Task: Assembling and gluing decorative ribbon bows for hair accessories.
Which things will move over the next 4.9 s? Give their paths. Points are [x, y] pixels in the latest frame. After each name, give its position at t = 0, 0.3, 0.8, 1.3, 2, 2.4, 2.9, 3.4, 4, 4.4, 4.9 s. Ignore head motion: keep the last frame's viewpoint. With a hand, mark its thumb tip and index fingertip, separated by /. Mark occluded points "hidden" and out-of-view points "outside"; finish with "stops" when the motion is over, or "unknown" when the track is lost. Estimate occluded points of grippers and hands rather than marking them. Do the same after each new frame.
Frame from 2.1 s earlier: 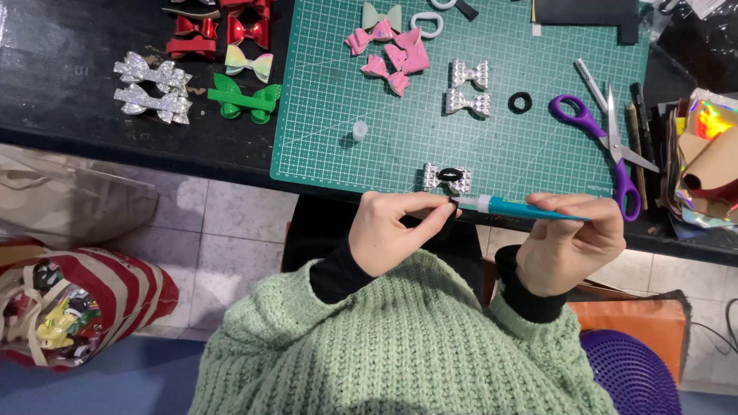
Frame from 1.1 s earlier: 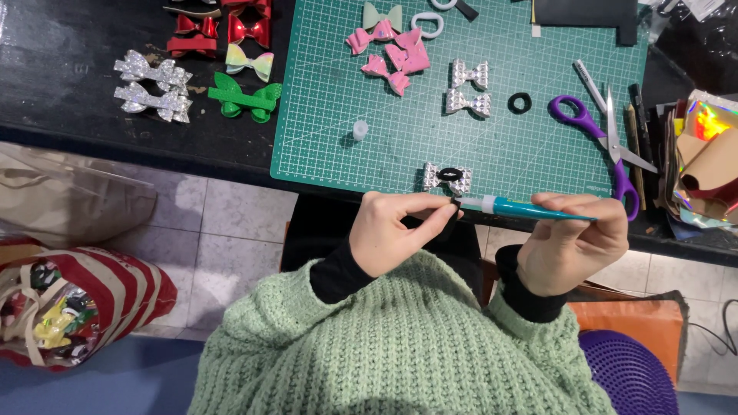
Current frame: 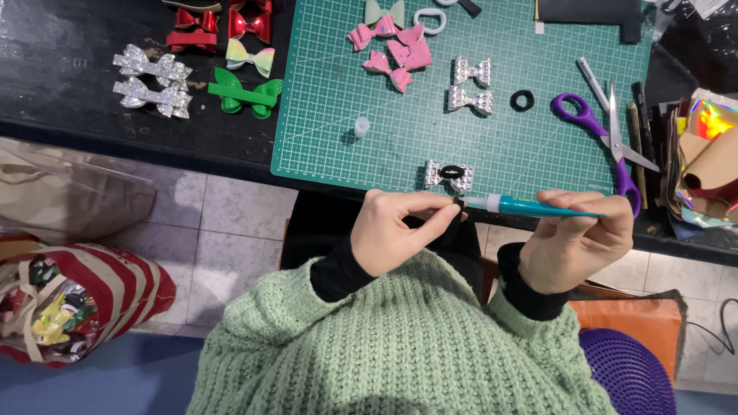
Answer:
teal glue tube: [526, 207] [529, 207] [568, 174] [545, 155] [555, 148] stops
black ribbon strip: [459, 212] [458, 213] [455, 220] [423, 205] [450, 231] [497, 162] [499, 167] [493, 152] [520, 184] [509, 185] [512, 184]
silver studded bow with black hair tie: [449, 175] [449, 175] [449, 175] [449, 175] [449, 175] [449, 175] [453, 175] [452, 179] [465, 171] stops
left hand: [452, 211]/[455, 205] [453, 212]/[455, 205] [450, 209]/[454, 203] [418, 202]/[414, 194] [448, 226]/[455, 213] [437, 184]/[442, 152] [440, 183]/[443, 141] [446, 183]/[446, 174] [451, 168]/[470, 159] [454, 173]/[465, 165] [454, 173]/[463, 168]
right hand: [582, 217]/[574, 212] [586, 216]/[576, 212] [627, 182]/[619, 182] [573, 161]/[592, 146] [452, 233]/[452, 225] [489, 181]/[497, 160] [480, 180]/[498, 155] [474, 170]/[485, 135] [510, 182]/[520, 175] [488, 181]/[519, 163] [485, 179]/[520, 166]

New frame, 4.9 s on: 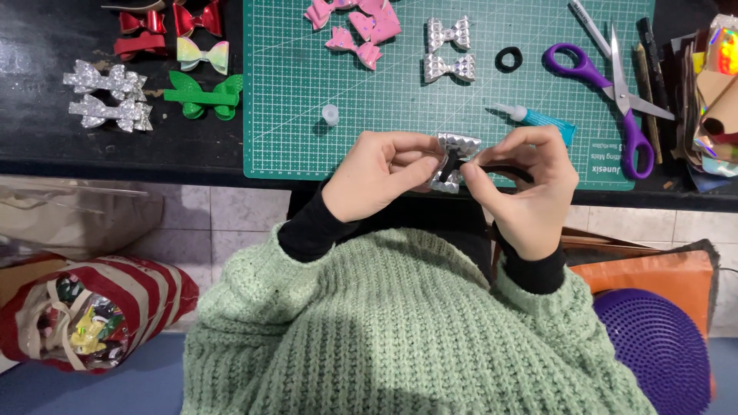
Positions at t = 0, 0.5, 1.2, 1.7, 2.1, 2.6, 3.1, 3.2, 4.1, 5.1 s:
black ribbon strip: [498, 169] [502, 171] [502, 169] [502, 170] [501, 171] [476, 144] [456, 134] [446, 145] [443, 255] [422, 206]
silver studded bow with black hair tie: [453, 161] [456, 161] [457, 159] [457, 161] [459, 173] [474, 178] [478, 186] [481, 193] [469, 243] [479, 212]
left hand: [434, 163]/[447, 155] [439, 169]/[450, 149] [439, 161]/[445, 145] [444, 163]/[450, 147] [445, 175]/[457, 156] [455, 182]/[463, 163] [454, 191]/[466, 170] [458, 196]/[463, 178] [446, 233]/[442, 251] [456, 211]/[456, 194]
right hand: [468, 167]/[505, 149] [469, 167]/[507, 154] [469, 165]/[507, 152] [472, 168]/[506, 150] [472, 172]/[481, 159] [476, 174]/[495, 151] [480, 185]/[486, 177] [478, 191]/[487, 183] [481, 239]/[472, 238] [476, 201]/[481, 193]

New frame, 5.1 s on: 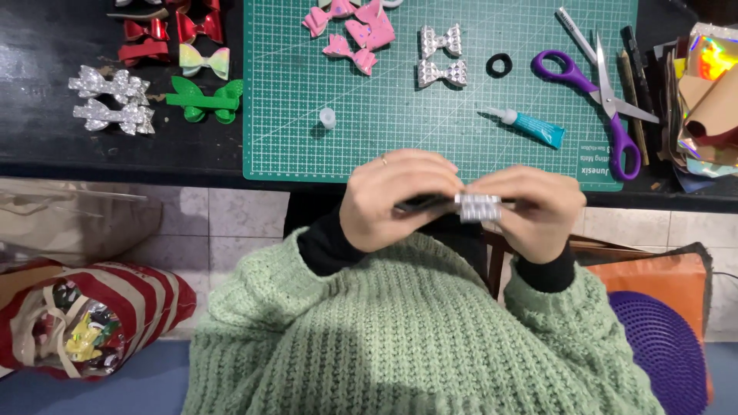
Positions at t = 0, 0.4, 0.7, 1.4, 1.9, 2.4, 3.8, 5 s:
black ribbon strip: [421, 203] [420, 176] [440, 191] hidden hidden hidden hidden [492, 208]
silver studded bow with black hair tie: [476, 207] [470, 172] [482, 171] [488, 165] [476, 156] [471, 158] [453, 184] [469, 185]
purple-handled scissors: [604, 101] [604, 101] [604, 101] [604, 101] [604, 101] [604, 101] [604, 101] [556, 152]
left hand: [453, 206]/[454, 189] [449, 179]/[445, 166] [456, 184]/[457, 168] [462, 203]/[467, 167] [443, 207]/[455, 159] [437, 209]/[449, 163] [443, 196]/[449, 185] [463, 197]/[470, 182]
right hand: [472, 198]/[478, 190] [470, 176]/[483, 152] [478, 173]/[502, 148] [483, 169]/[521, 155] [472, 186]/[514, 131] [463, 183]/[498, 126] [464, 191]/[501, 144] [571, 167]/[601, 151]

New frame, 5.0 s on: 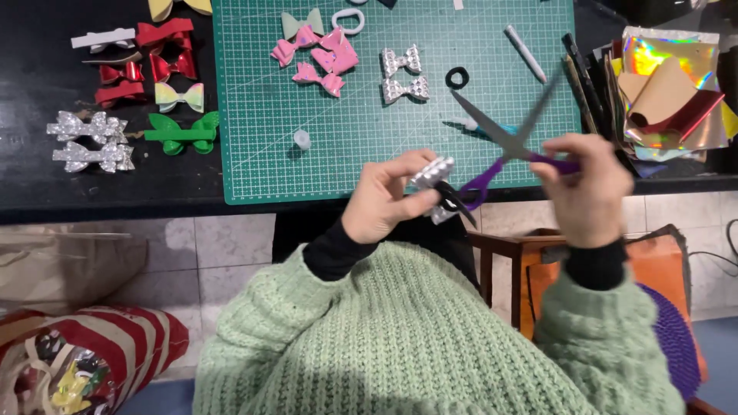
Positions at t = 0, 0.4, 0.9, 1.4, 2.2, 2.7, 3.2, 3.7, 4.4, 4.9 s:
black ribbon strip: [461, 207] [453, 175] [453, 153] [448, 140] [481, 159] [476, 153] [494, 158] [491, 155] [492, 150] [429, 113]
silver studded bow with black hair tie: [438, 188] [427, 157] [422, 146] [414, 141] [442, 158] [438, 150] [449, 153] [448, 153] [450, 153] [445, 139]
purple-handled scissors: [515, 150] [429, 122] [498, 152] [458, 233] [461, 219] [460, 216] [458, 202] [455, 200] [458, 202] [516, 168]
left hand: [433, 200]/[438, 185] [424, 168]/[433, 150] [420, 159]/[421, 143] [413, 151]/[408, 146] [440, 169]/[441, 162] [436, 160]/[436, 154] [448, 164]/[449, 155] [447, 161]/[447, 155] [451, 162]/[452, 154] [442, 147]/[447, 137]
right hand: [532, 162]/[556, 145] [428, 186]/[434, 146] [471, 170]/[510, 118] [436, 267]/[460, 230] [425, 257]/[455, 226] [429, 251]/[466, 224] [425, 253]/[442, 222] [425, 251]/[443, 227] [424, 248]/[445, 228] [481, 192]/[492, 187]

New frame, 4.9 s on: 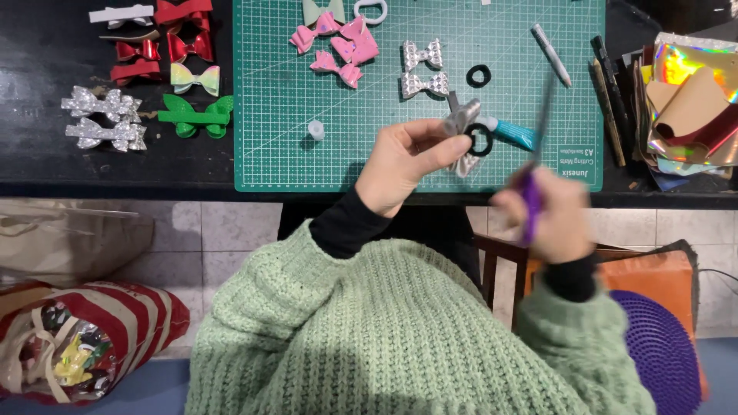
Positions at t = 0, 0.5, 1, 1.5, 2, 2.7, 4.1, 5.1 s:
teal glue tube: [512, 131] [512, 131] [512, 131] [512, 131] [512, 131] [512, 131] [512, 131] [583, 174]
silver studded bow with black hair tie: [465, 138] [446, 154] [451, 167] [454, 197] [445, 200] [430, 211] [430, 228] [434, 251]
purple-handled scissors: [534, 173] [581, 139] [545, 91] stops
left hand: [462, 147]/[467, 137] [440, 168]/[451, 150] [440, 182]/[452, 160] [440, 208]/[447, 193] [434, 209]/[441, 194] [436, 214]/[437, 199] [421, 228]/[426, 225] [429, 260]/[433, 250]
right hand: [496, 195]/[507, 191] [599, 172]/[617, 129] [469, 170]/[472, 155] [471, 200]/[478, 185] [455, 209]/[469, 197] [450, 216]/[459, 203] [525, 148]/[536, 118] [680, 154]/[646, 156]

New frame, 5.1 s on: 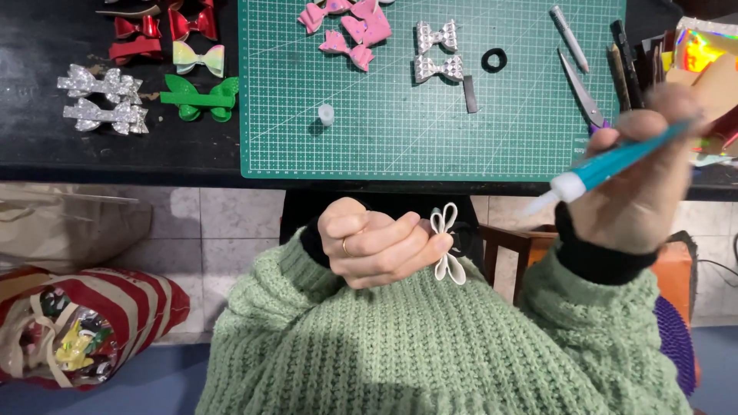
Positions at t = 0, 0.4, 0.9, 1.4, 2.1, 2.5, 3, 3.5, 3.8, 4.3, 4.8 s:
teal glue tube: [611, 163] [556, 189] [525, 187] [517, 185] [521, 187] [527, 191] [534, 188] [536, 200] [540, 204] [542, 204] [548, 199]
left hand: [441, 251]/[445, 240] [438, 253]/[445, 241] [433, 250]/[448, 242] [429, 261]/[448, 247] [428, 255]/[448, 245] [429, 251]/[447, 245] [434, 247]/[449, 244] [436, 248]/[449, 242] [440, 242]/[451, 242] [438, 249]/[448, 245] [434, 251]/[450, 247]
right hand: [706, 145]/[669, 146] [644, 154]/[605, 169] [587, 153]/[565, 158] [565, 149]/[545, 154] [562, 157]/[546, 158] [560, 163]/[550, 163] [563, 162]/[557, 165] [575, 177]/[560, 169] [580, 189]/[567, 176] [579, 193]/[569, 176] [584, 180]/[572, 168]

